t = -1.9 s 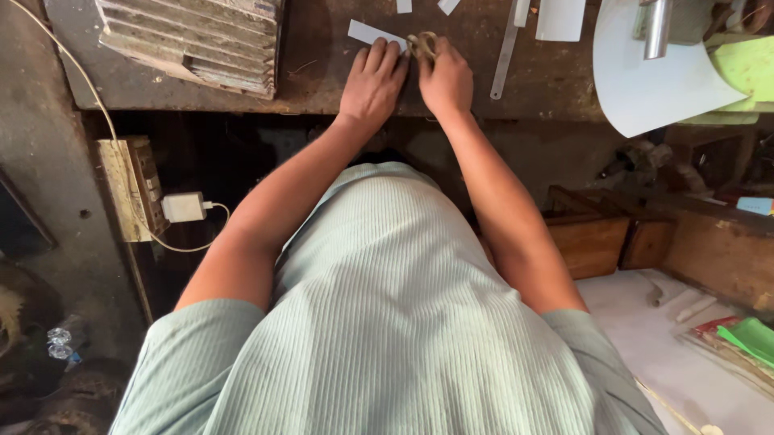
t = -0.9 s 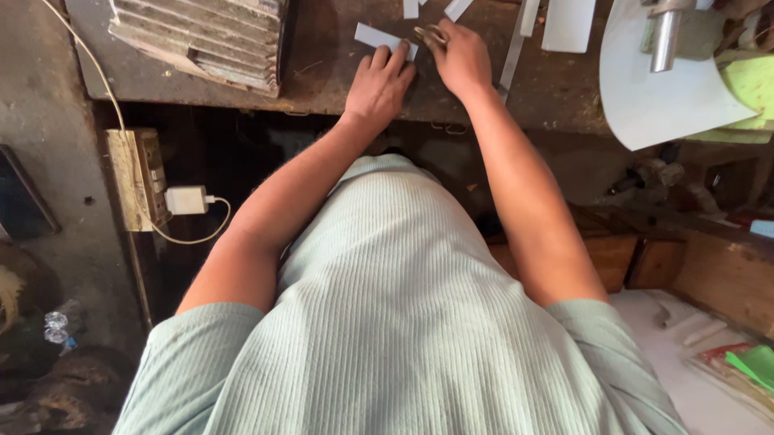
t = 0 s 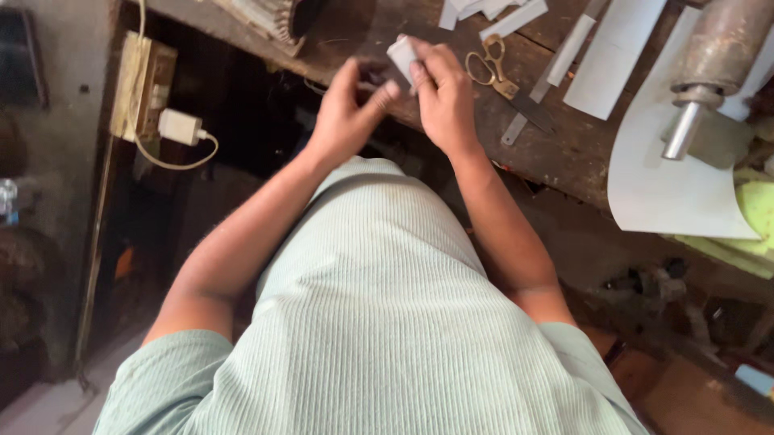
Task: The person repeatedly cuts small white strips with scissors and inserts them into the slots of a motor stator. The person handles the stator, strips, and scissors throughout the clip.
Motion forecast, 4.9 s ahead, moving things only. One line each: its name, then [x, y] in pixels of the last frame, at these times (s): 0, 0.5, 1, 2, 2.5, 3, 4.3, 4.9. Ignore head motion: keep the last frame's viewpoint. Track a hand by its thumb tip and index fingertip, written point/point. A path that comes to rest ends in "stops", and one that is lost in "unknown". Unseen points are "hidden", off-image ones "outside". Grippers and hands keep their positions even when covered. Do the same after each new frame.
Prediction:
finned metal motor stator: [272, 18] [272, 18] [272, 18] [272, 18] outside outside outside outside
small white strip: [405, 58] [345, 71] [342, 39] outside hidden hidden hidden hidden
left hand: [394, 90]/[384, 77] [326, 62]/[326, 53] [289, 78]/[284, 68] [244, 52]/[242, 43] outside unknown
right hand: [412, 65]/[406, 41] [343, 75]/[342, 50] outside outside outside outside [417, 50]/[416, 42] [440, 40]/[448, 25]

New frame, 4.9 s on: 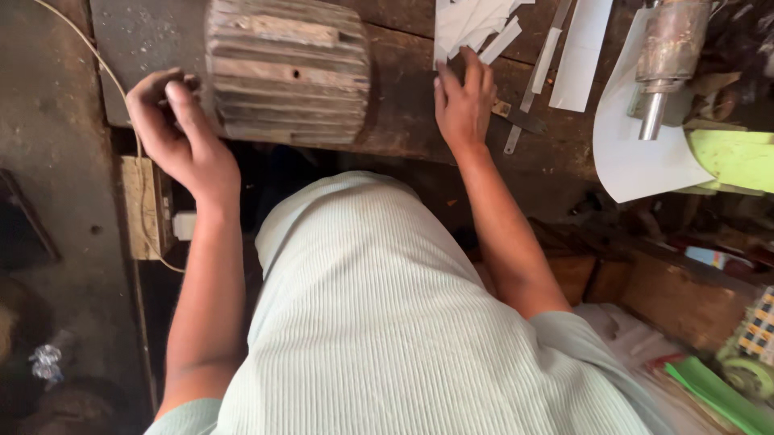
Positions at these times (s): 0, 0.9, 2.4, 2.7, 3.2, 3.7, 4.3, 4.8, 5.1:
brass-handled scissors: [502, 109] [502, 109] [502, 109] [502, 109] [502, 109] [502, 109] [502, 109] [497, 104] [498, 91]
small white strip: hidden [464, 170] [440, 155] [456, 163] [451, 168] [492, 173] [505, 200] [435, 88] [437, 114]
left hand: [179, 88]/[183, 77] [454, 171]/[454, 161] [431, 163]/[427, 122] [446, 168]/[453, 146] [444, 160]/[446, 156] [480, 166]/[484, 161] [503, 184]/[496, 178] [469, 120]/[473, 107] [455, 143]/[460, 123]
right hand: [436, 80]/[441, 65] [473, 171]/[477, 165] [452, 157]/[458, 143] [464, 167]/[475, 159] [455, 180]/[466, 173] [496, 187]/[508, 179] [514, 183]/[521, 179] [485, 118]/[502, 90] [491, 101]/[504, 88]

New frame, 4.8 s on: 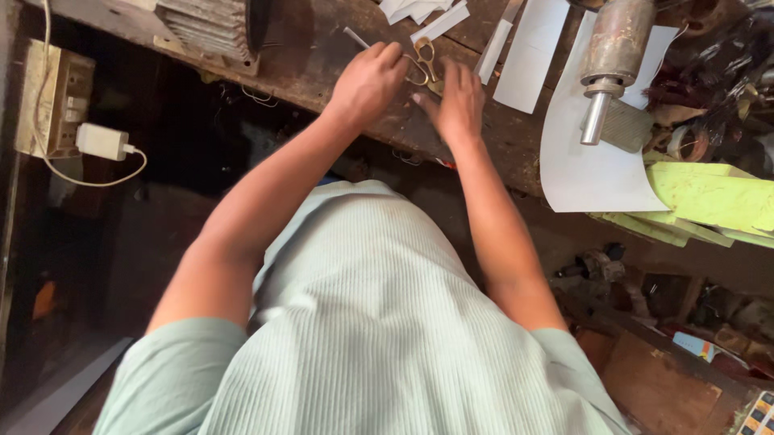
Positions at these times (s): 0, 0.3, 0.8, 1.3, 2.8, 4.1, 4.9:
brass-handled scissors: [432, 80] [443, 76] [420, 70] [416, 86] [429, 91] [465, 82] [465, 82]
small white strip: [360, 41] [375, 85] [379, 73] [379, 72] [393, 70] [346, 71] hidden
left hand: [397, 86]/[401, 72] [392, 122]/[399, 100] [396, 116]/[404, 87] [398, 112]/[403, 95] [406, 114]/[414, 91] [334, 67]/[331, 53] [226, 59]/[224, 48]
right hand: [422, 96]/[439, 66] [438, 88]/[450, 75] [417, 78]/[425, 74] [426, 82]/[428, 73] [431, 94]/[440, 88] [341, 84]/[347, 51] outside

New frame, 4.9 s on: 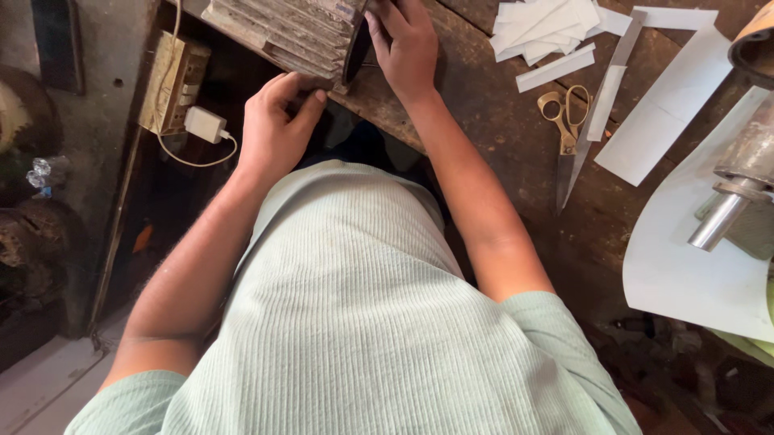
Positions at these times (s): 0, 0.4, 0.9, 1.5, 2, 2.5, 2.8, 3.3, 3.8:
finned metal motor stator: [294, 34] [294, 34] [294, 34] [294, 34] [294, 34] [332, 15] [349, 11] [349, 0] outside
left hand: [322, 95]/[322, 82] [309, 98]/[311, 87] [287, 95]/[290, 86] [269, 94]/[272, 84] [258, 107]/[261, 98] outside outside outside outside
right hand: [369, 14]/[373, 3] [369, 12]/[374, 2] [373, 11]/outside [374, 17]/[378, 0] [373, 9]/outside [405, 38]/[403, 21] [410, 50]/[418, 35] [433, 61]/[432, 49] [415, 60]/[426, 48]

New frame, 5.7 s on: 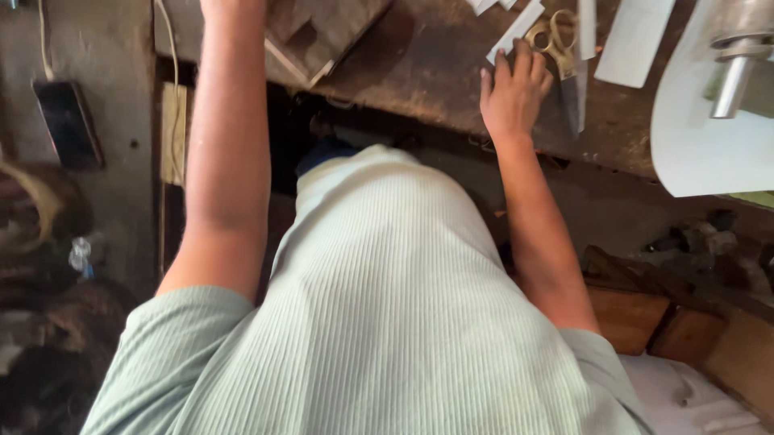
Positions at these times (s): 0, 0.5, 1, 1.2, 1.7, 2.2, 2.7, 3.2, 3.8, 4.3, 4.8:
brass-handled scissors: [565, 63] [565, 63] [565, 63] [565, 63] [565, 63] [565, 63] [565, 63] [565, 63] [565, 63] [565, 63] [527, 66]
small white strip: [515, 31] [455, 113] [453, 80] [428, 82] [405, 92] [396, 86] [375, 92] [380, 97] [426, 126] [463, 79] [488, 47]
right hand: [482, 69]/[499, 50] [469, 121]/[476, 105] [459, 87]/[463, 73] [443, 78]/[450, 66] [445, 52]/[452, 42] [415, 83]/[423, 81] [415, 86]/[430, 62] [395, 110]/[398, 99] [459, 103]/[468, 94] [531, 69]/[555, 49] [523, 71]/[532, 66]

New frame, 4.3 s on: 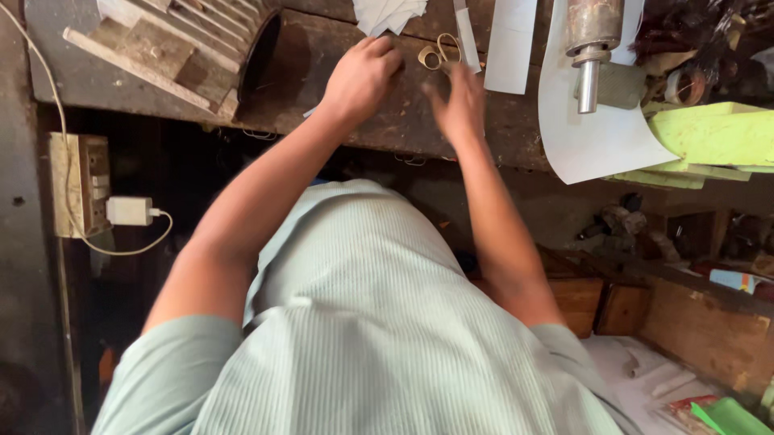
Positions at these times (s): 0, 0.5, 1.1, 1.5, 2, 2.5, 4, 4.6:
brass-handled scissors: [445, 58] [425, 85] [424, 92] [450, 67] [468, 93] [432, 77] [451, 69] [451, 69]
small white strip: [360, 101] [383, 71] [388, 71] [368, 76] [425, 82] [368, 62] [393, 67] [305, 123]
left hand: [397, 74]/[394, 68] [399, 112]/[410, 83] [398, 116]/[410, 86] [409, 98]/[423, 84] [418, 84]/[405, 70] [401, 104]/[402, 87] [371, 104]/[349, 99] [286, 116]/[280, 104]
right hand: [425, 87]/[442, 67] [422, 90]/[430, 85] [424, 96]/[429, 85] [431, 65]/[438, 62] [429, 83]/[440, 83] [422, 74]/[434, 65] [398, 68]/[389, 63] [298, 135]/[294, 108]

